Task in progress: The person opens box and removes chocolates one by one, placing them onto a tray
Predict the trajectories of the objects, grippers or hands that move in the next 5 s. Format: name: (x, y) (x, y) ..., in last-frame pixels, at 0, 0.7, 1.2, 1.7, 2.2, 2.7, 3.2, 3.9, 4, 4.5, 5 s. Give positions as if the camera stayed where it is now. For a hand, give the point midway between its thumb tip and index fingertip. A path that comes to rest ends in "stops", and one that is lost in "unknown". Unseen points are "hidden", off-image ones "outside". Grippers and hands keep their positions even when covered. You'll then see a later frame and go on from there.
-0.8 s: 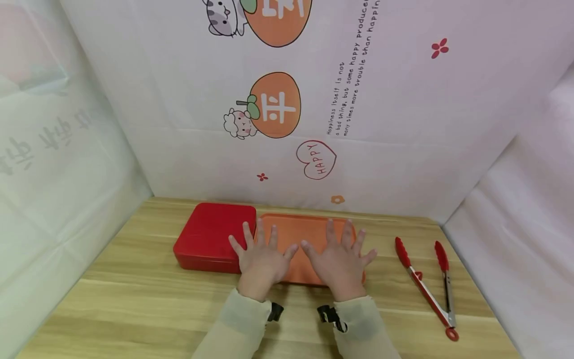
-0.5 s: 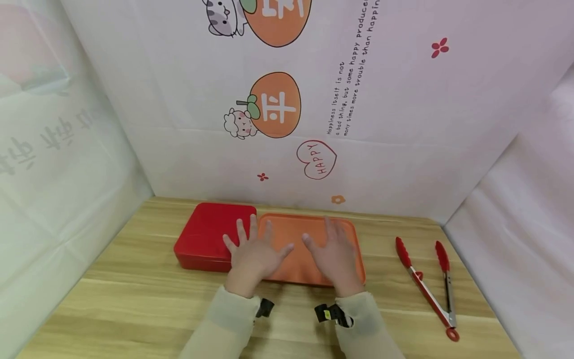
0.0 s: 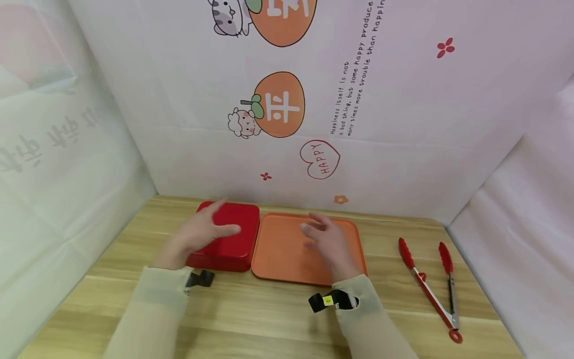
red square box lid: (224, 228) (224, 228) (224, 228) (217, 228) (217, 228) (217, 227) (217, 226) (216, 224) (216, 223) (210, 234) (197, 257)
left hand: (239, 213) (181, 220) (189, 228) (193, 230) (192, 231) (192, 231) (190, 228) (188, 226) (188, 226) (179, 235) (165, 258)
right hand: (310, 218) (268, 230) (257, 232) (255, 236) (254, 238) (254, 238) (255, 236) (255, 235) (255, 235) (250, 243) (242, 268)

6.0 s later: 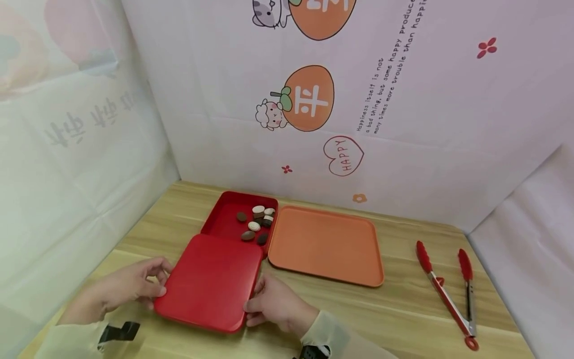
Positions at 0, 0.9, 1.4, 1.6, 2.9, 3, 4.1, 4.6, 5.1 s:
red square box lid: (211, 281) (211, 290) stops
left hand: (176, 283) (178, 293) (178, 296) (178, 296) (196, 233) (196, 222) (211, 220) (213, 221) (214, 217)
right hand: (253, 301) (249, 315) (247, 318) (248, 319) (276, 289) (287, 283) (336, 270) (342, 274) (355, 282)

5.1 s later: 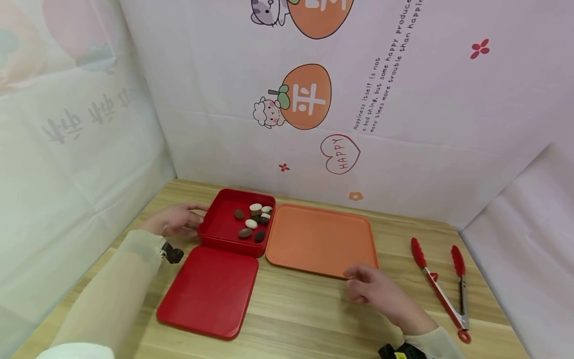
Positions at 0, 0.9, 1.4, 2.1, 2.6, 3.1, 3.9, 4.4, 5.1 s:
red-tipped metal tongs: (447, 286) (447, 286) (447, 286) (450, 288) (454, 289) (466, 278) (465, 258) (473, 253) (444, 240)
right hand: (352, 278) (433, 260) unknown

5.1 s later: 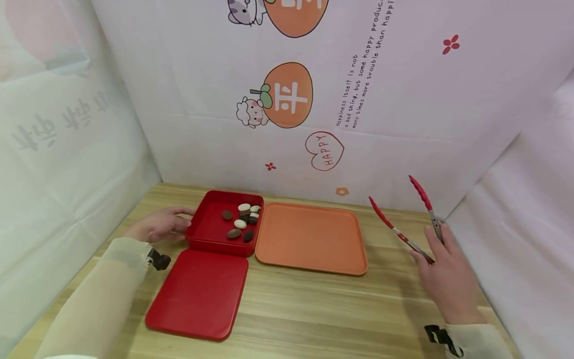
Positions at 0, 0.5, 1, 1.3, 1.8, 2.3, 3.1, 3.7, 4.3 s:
red-tipped metal tongs: (420, 229) (391, 216) (362, 205) (338, 203) (289, 211) (270, 215) (256, 221) (251, 223) (251, 224)
right hand: (425, 239) (401, 226) (374, 215) (351, 211) (305, 213) (282, 216) (270, 224) stops

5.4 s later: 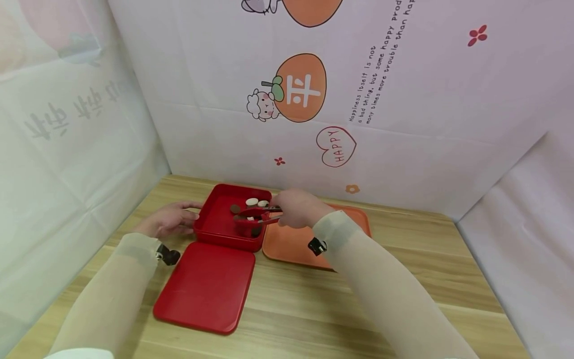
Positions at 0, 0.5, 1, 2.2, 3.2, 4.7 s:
red-tipped metal tongs: (267, 215) (276, 207) (301, 201) (313, 210) (311, 201) (268, 216)
brown oval chocolate: (238, 217) (241, 205) (268, 193) (288, 203) stops
right hand: (279, 217) (290, 208) (317, 203) (328, 213) (326, 204) (285, 221)

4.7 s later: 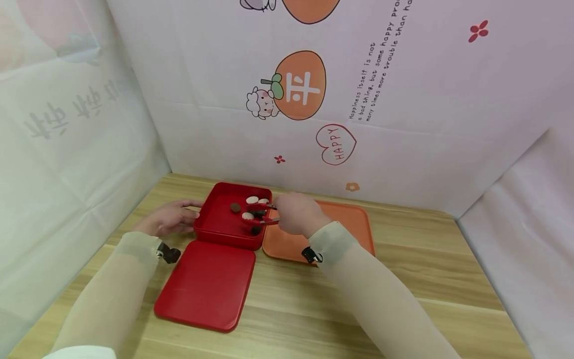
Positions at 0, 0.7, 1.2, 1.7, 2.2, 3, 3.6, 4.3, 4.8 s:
red-tipped metal tongs: (268, 214) (260, 217) (260, 217) (261, 216) (266, 216) (297, 201) (324, 204) (319, 212) (319, 211)
white oval chocolate: (248, 215) (248, 215) (248, 215) (245, 214) (245, 212) (270, 187) (299, 192) (298, 202) (299, 204)
right hand: (285, 220) (279, 226) (278, 225) (279, 226) (283, 221) (311, 206) (338, 211) (337, 223) (337, 223)

